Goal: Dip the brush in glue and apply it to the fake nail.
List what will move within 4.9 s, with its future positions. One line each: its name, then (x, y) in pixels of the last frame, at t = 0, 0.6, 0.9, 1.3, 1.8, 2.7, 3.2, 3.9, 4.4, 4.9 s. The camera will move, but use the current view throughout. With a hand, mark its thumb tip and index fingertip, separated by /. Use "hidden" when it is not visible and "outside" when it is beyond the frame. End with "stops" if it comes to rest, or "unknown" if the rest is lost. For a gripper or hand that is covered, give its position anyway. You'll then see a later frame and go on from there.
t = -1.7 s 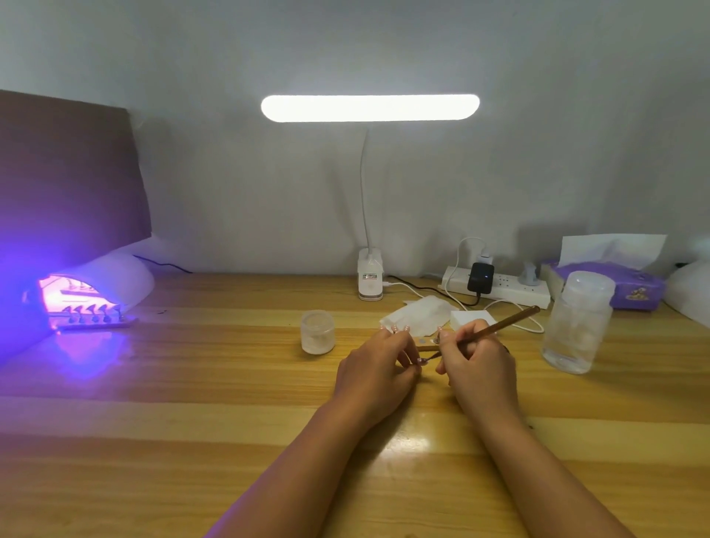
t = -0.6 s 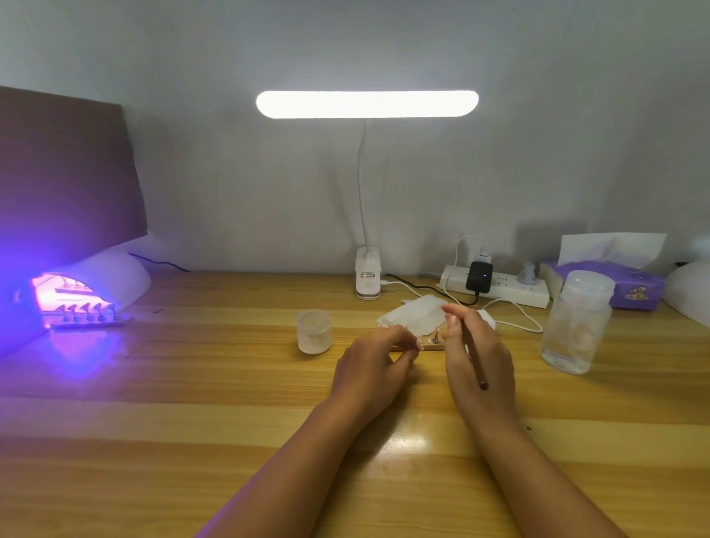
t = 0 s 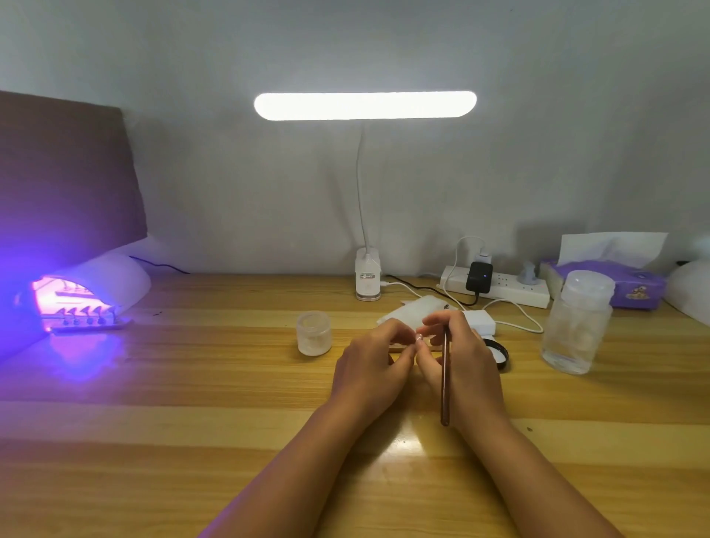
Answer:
copper-handled nail brush: (446, 372) (449, 370) (461, 368) (453, 371) (455, 366) (442, 377) (425, 377) (415, 381) (414, 389) (420, 390)
small translucent glue jar: (313, 334) (313, 334) (313, 334) (313, 334) (313, 334) (313, 334) (313, 334) (357, 328) (352, 326) (350, 326)
wooden nail holder strip: (402, 348) (406, 351) (413, 359) (413, 362) (413, 358) (404, 349) stops
fake nail on metal peg: (419, 338) (426, 344) (430, 346) (432, 346) (418, 336) stops
left hand: (416, 342)/(419, 334) (395, 355)/(386, 331) (398, 363)/(403, 348) (402, 361)/(406, 342) (394, 354)/(396, 339) (380, 338)/(373, 317) (336, 328)/(306, 303) (383, 331)/(341, 313) (381, 329)/(336, 311) (379, 328)/(334, 311)
right hand: (416, 339)/(425, 320) (429, 337)/(436, 318) (434, 338)/(443, 316) (428, 345)/(432, 324) (438, 346)/(445, 319) (425, 354)/(426, 325) (424, 360)/(419, 321) (405, 374)/(412, 337) (420, 369)/(409, 347) (410, 363)/(417, 343)

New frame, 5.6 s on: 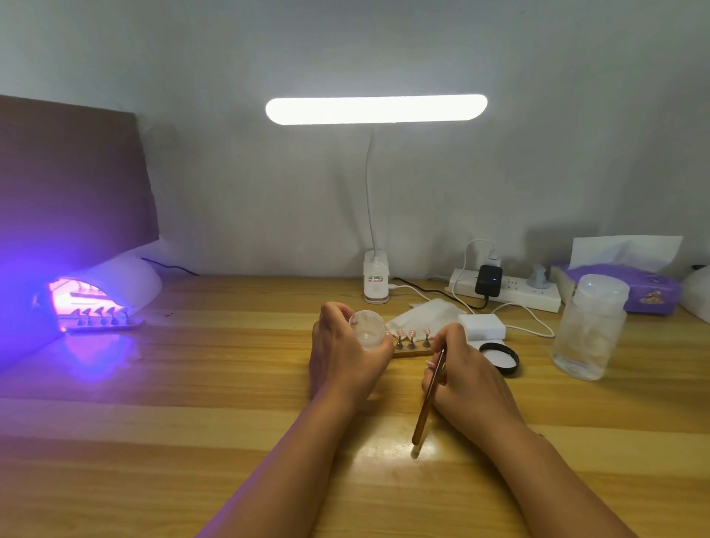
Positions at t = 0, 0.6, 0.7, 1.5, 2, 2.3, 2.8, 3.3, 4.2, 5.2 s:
copper-handled nail brush: (430, 392) (465, 348) (455, 352) (434, 350) (506, 346) (516, 348) (514, 351) (513, 350) (504, 363) (496, 361)
small translucent glue jar: (367, 329) (385, 338) (388, 341) (395, 345) (329, 330) (329, 333) stops
left hand: (393, 333)/(352, 314) (407, 344)/(368, 323) (411, 347)/(371, 325) (408, 351)/(382, 326) (338, 338)/(311, 309) (368, 330)/(340, 297) (438, 367)/(424, 356) (435, 370)/(432, 366) stops
right hand: (421, 371)/(433, 346) (431, 325)/(438, 320) (427, 332)/(431, 319) (402, 343)/(411, 343) (459, 325)/(448, 335) (470, 319)/(463, 327) (467, 318)/(459, 322) (453, 323)/(446, 332) (446, 337)/(451, 349) (439, 359)/(452, 367)

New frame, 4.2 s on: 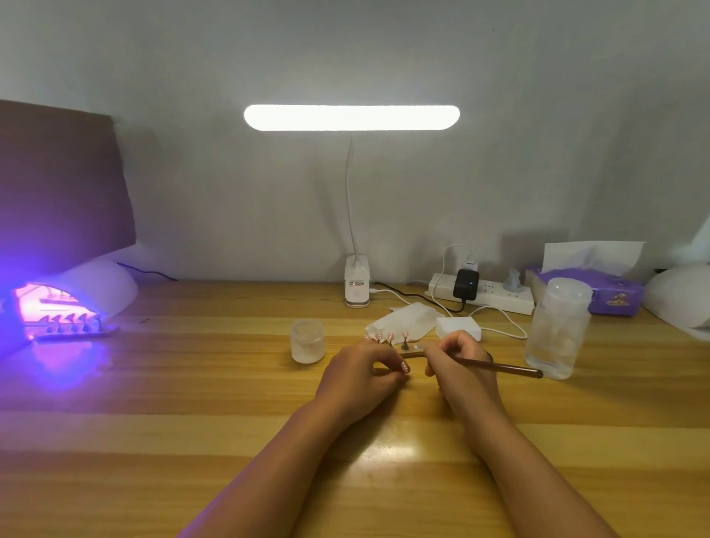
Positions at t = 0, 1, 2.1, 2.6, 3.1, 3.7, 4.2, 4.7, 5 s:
right hand: (422, 340)/(427, 352) (416, 361)/(428, 369) (429, 342)/(432, 360) (431, 346)/(440, 360) (424, 344)/(439, 355) (426, 351)/(440, 352) (433, 346)/(443, 350) (431, 347)/(437, 352) (435, 346)/(443, 355)

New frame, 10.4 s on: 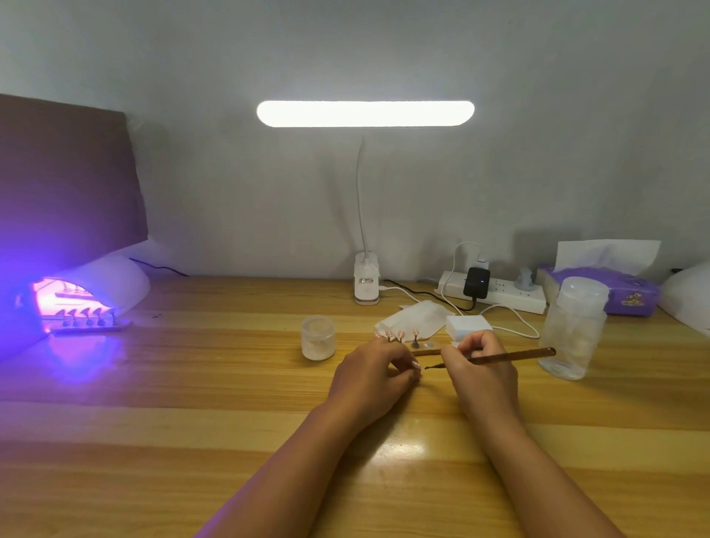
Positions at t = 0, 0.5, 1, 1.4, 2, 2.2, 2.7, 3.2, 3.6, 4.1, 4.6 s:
copper-handled nail brush: (491, 358) (486, 360) (467, 375) (440, 387) (452, 380) (459, 347) (448, 354) (495, 377) (469, 383) (498, 370) (488, 378)
small translucent glue jar: (318, 338) (318, 338) (318, 338) (318, 338) (318, 338) (318, 338) (317, 335) (394, 346) (410, 358) (429, 378) (433, 382)
black jar lid: (493, 354) (493, 354) (493, 354) (493, 354) (493, 354) (490, 355) (485, 356) (480, 357) (446, 359) (438, 350) (450, 371)
fake nail on metal peg: (416, 366) (415, 365) (414, 367) (413, 360) (428, 345) stops
left hand: (421, 367)/(420, 364) (421, 368)/(420, 362) (419, 370)/(416, 351) (418, 356)/(418, 338) (402, 348)/(400, 311) (340, 327)/(298, 290) (328, 338)/(297, 327) (412, 361)/(379, 328) (430, 382)/(405, 335) (459, 394)/(432, 350) (458, 394)/(435, 342)
right hand: (441, 346)/(452, 347) (436, 344)/(449, 344) (427, 333)/(427, 350) (408, 360)/(411, 353) (420, 348)/(423, 336) (436, 326)/(438, 313) (428, 338)/(429, 315) (462, 359)/(494, 341) (422, 378)/(447, 344) (441, 364)/(433, 332) (443, 365)/(435, 352)

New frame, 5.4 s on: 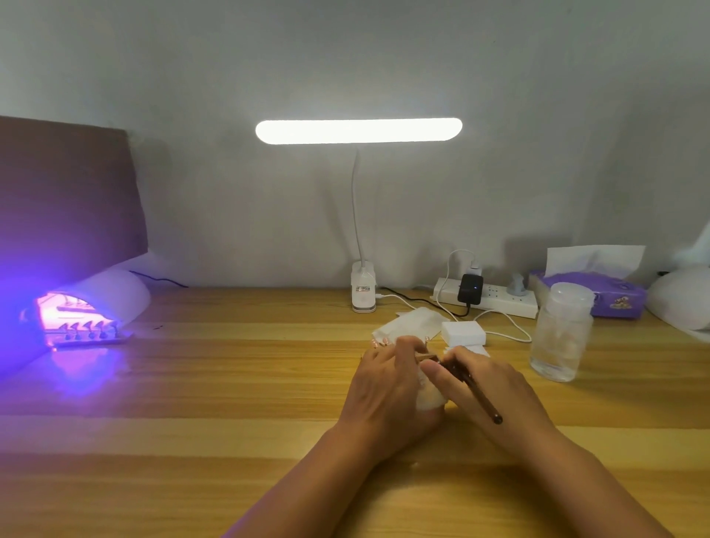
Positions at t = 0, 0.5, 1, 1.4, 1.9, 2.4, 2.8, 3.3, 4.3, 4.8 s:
copper-handled nail brush: (474, 388) (478, 379) (484, 378) (537, 358) (509, 384) (439, 331) (447, 353) stops
small translucent glue jar: (429, 388) (433, 390) (432, 389) (367, 340) (340, 339) (349, 337) stops
black jar lid: (440, 374) (448, 388) (448, 386) (371, 322) (340, 321) (349, 321) stops
wooden nail holder strip: (422, 357) (422, 357) (422, 357) (422, 357) (422, 357) (422, 357) (396, 351) (394, 362) (517, 359) outside
fake nail on metal peg: (412, 346) (412, 346) (412, 346) (412, 346) (412, 346) (412, 346) (410, 345) (406, 352) (525, 350) hidden
fake nail on metal peg: (425, 346) (425, 346) (425, 346) (425, 346) (425, 346) (425, 346) (422, 343) (417, 348) (534, 334) hidden
left hand: (453, 395)/(426, 343) (455, 404)/(430, 346) (454, 400)/(432, 345) (397, 338)/(351, 322) (355, 329)/(323, 316) (355, 357)/(345, 343) (375, 364)/(366, 341) (386, 375)/(374, 345) (356, 372)/(368, 364) (456, 333)/(470, 326)
right hand: (432, 370)/(433, 374) (440, 358)/(436, 380) (440, 360)/(438, 384) (505, 317)/(515, 327) (486, 340)/(478, 330) (446, 340)/(438, 336) (432, 354)/(422, 336) (386, 379)/(425, 333) (496, 419)/(552, 303) (704, 395)/outside

